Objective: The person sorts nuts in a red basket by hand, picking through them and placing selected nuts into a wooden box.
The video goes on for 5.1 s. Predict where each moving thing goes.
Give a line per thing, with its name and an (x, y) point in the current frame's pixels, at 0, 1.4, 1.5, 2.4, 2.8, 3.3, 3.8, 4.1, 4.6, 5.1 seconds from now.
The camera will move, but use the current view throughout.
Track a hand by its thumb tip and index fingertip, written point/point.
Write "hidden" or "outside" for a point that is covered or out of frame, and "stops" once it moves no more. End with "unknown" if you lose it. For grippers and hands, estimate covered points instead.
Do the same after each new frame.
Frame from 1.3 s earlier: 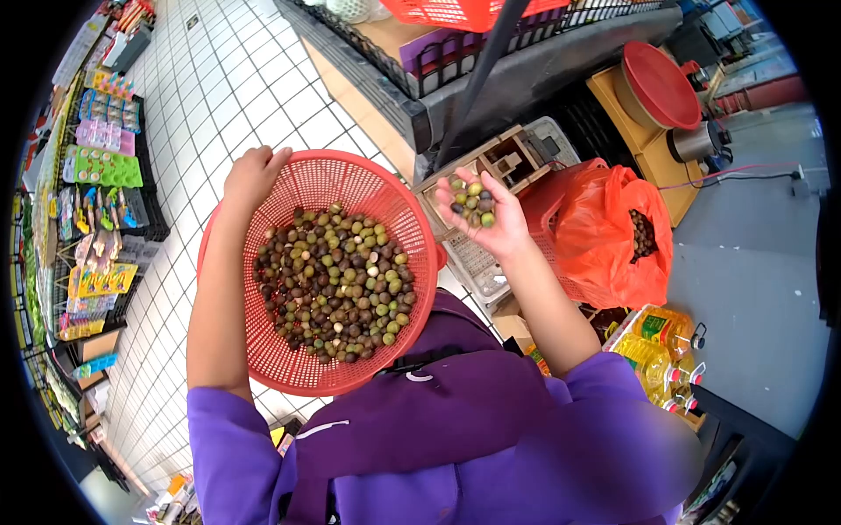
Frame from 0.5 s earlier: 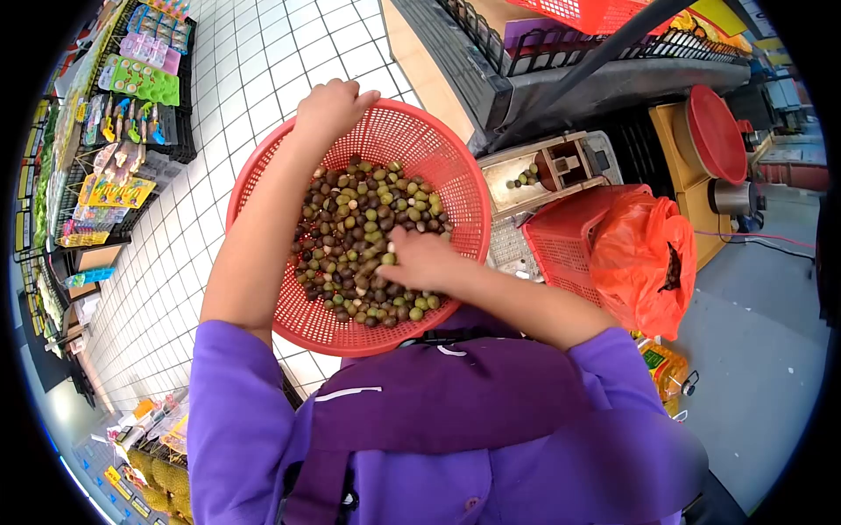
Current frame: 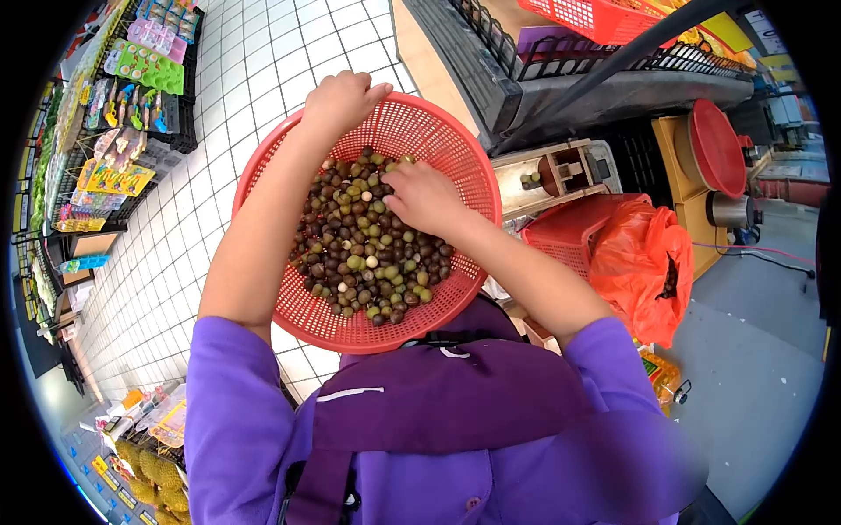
red plastic basket: (368, 223) (376, 222) (374, 221) (367, 223) (370, 223) (377, 209) (384, 208) (382, 211) (374, 212) (373, 217)
handful of nuts: hidden hidden hidden hidden hidden (430, 233) (504, 187) (543, 185) (531, 177) (531, 177)
left hand: (389, 87)/(360, 99) (391, 84)/(359, 102) (390, 84)/(360, 101) (377, 86)/(350, 105) (393, 98)/(366, 100) (389, 79)/(365, 90) (400, 73)/(369, 90) (395, 72)/(361, 89) (399, 74)/(370, 85) (398, 79)/(369, 92)
right hand: (387, 205)/(382, 186) (554, 169)/(544, 165) (543, 177)/(539, 170) (535, 161)/(535, 151) (407, 249)/(422, 227) (411, 209)/(401, 217) (527, 161)/(496, 155) (562, 171)/(545, 164) (348, 177)/(344, 169) (368, 269)/(361, 262)

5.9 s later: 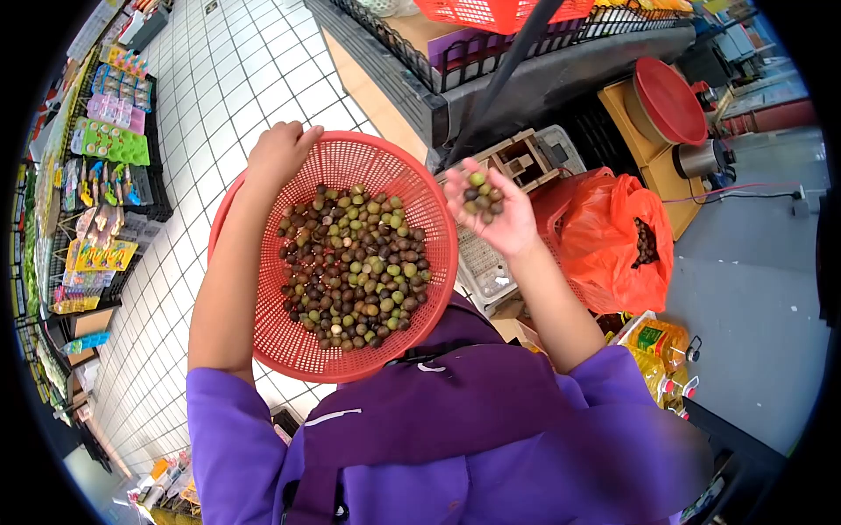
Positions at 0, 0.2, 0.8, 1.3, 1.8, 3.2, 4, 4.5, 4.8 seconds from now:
handful of nuts: (482, 197) (493, 186) (468, 186) hidden hidden hidden hidden hidden hidden
handful of nuts: hidden hidden hidden (342, 286) (431, 215) hidden hidden hidden hidden
handful of nuts: hidden hidden hidden hidden hidden (350, 258) (404, 230) (402, 230) (417, 233)
left hand: (321, 126)/(300, 147) (321, 125)/(298, 146) (340, 121)/(319, 131) (346, 115)/(318, 134) (334, 123)/(313, 137) (350, 117)/(325, 123) (350, 118)/(324, 129) (362, 111)/(330, 126) (360, 110)/(330, 125)
right hand: (493, 170)/(467, 163) (505, 166)/(492, 164) (291, 274)/(284, 262) (314, 273)/(317, 285) (446, 177)/(414, 192) (334, 233)/(330, 248) (405, 209)/(384, 202) (394, 227)/(378, 212) (401, 211)/(385, 201)

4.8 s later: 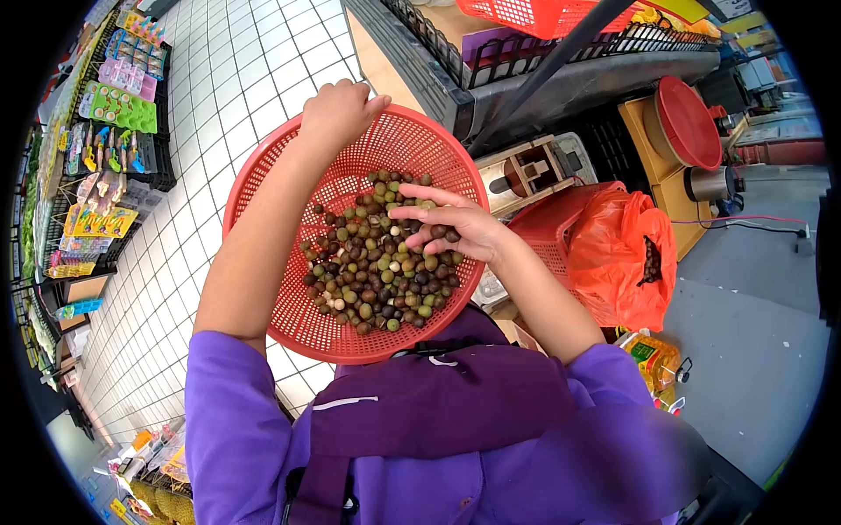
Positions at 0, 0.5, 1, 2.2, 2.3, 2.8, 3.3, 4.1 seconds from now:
red plastic basket: (356, 235) (355, 237) (352, 238) (347, 241) (347, 242) (349, 241) (364, 219) (356, 155)
handful of nuts: (435, 228) (426, 237) (512, 181) hidden hidden hidden hidden hidden
handful of nuts: hidden hidden hidden (378, 254) (398, 238) (496, 198) (479, 193) hidden
left hand: (388, 96)/(355, 108) (383, 97)/(350, 111) (376, 99)/(346, 112) (371, 105)/(345, 110) (372, 106)/(346, 111) (365, 107)/(335, 121) (364, 103)/(337, 111) (283, 289)/(301, 255)
right hand: (422, 205)/(405, 192) (418, 218)/(401, 222) (513, 167)/(502, 162) (363, 227)/(349, 241) (399, 207)/(370, 223) (515, 170)/(491, 164) (509, 169)/(502, 166) (460, 221)/(455, 186)

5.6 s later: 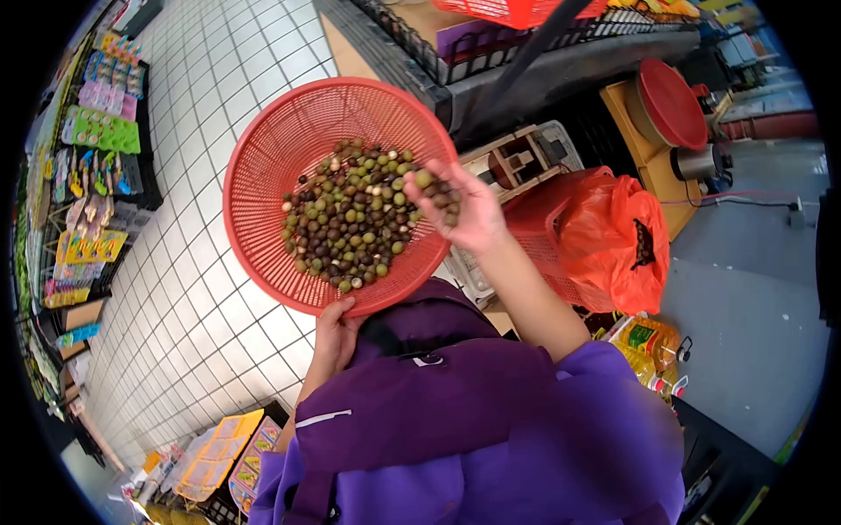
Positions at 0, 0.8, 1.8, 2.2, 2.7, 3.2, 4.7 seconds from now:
handful of nuts: (440, 197) (479, 180) hidden hidden hidden hidden hidden
right hand: (456, 164)/(434, 165) (363, 242)/(376, 223) (485, 155)/(459, 154) (456, 147)/(453, 136) (296, 254)/(300, 235) (360, 212)/(335, 220) (327, 296)/(319, 284)

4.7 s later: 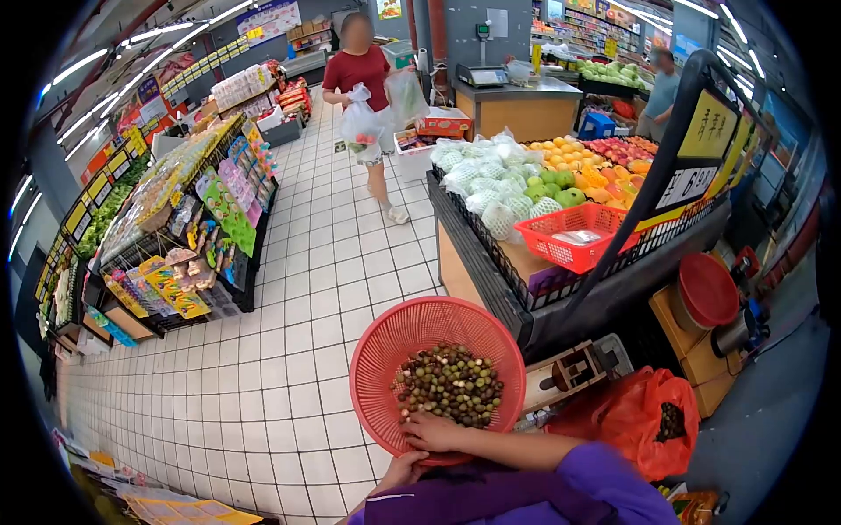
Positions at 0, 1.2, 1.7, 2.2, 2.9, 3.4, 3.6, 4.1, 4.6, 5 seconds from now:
red plastic basket: (438, 379) (449, 364) (448, 372) stops
handful of nuts: hidden hidden hidden hidden (447, 402) (563, 377) (555, 383) hidden hidden hidden
right hand: (408, 440)/(402, 430) (555, 353)/(544, 349) (565, 361)/(563, 359) (482, 386)/(486, 386) (441, 397)/(436, 396) (570, 358)/(561, 360) (560, 367)/(559, 369) (503, 387)/(505, 385) (443, 384)/(451, 374) (411, 412)/(416, 400)

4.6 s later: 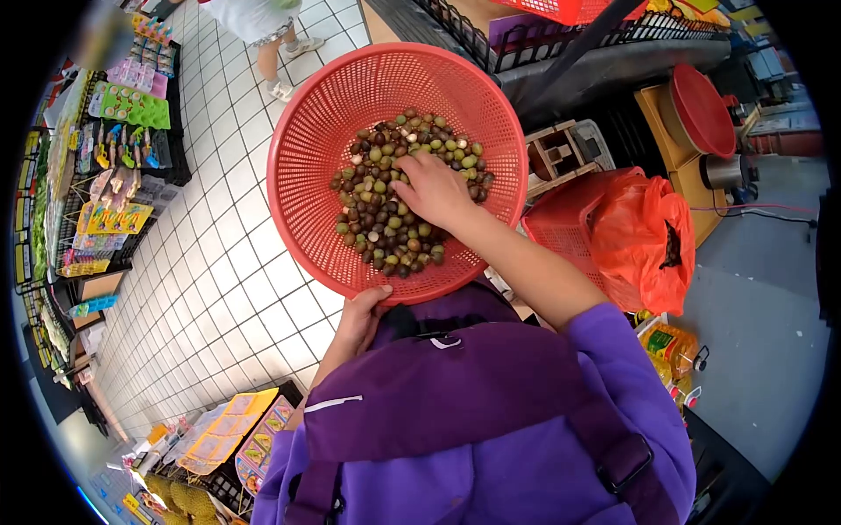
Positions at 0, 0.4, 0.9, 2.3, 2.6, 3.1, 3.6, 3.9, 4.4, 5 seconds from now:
handful of nuts: hidden (372, 225) (435, 194) hidden hidden hidden hidden hidden hidden hidden
handful of nuts: hidden hidden hidden (401, 225) (436, 205) (550, 169) (538, 168) (531, 167) (531, 167) hidden
right hand: (391, 189)/(401, 172) (359, 237)/(363, 216) (448, 161)/(415, 166) (393, 236)/(389, 224) (438, 174)/(412, 185) (571, 145)/(547, 140) (528, 141)/(519, 135) (406, 125)/(403, 113) (391, 240)/(395, 226) (458, 172)/(426, 172)

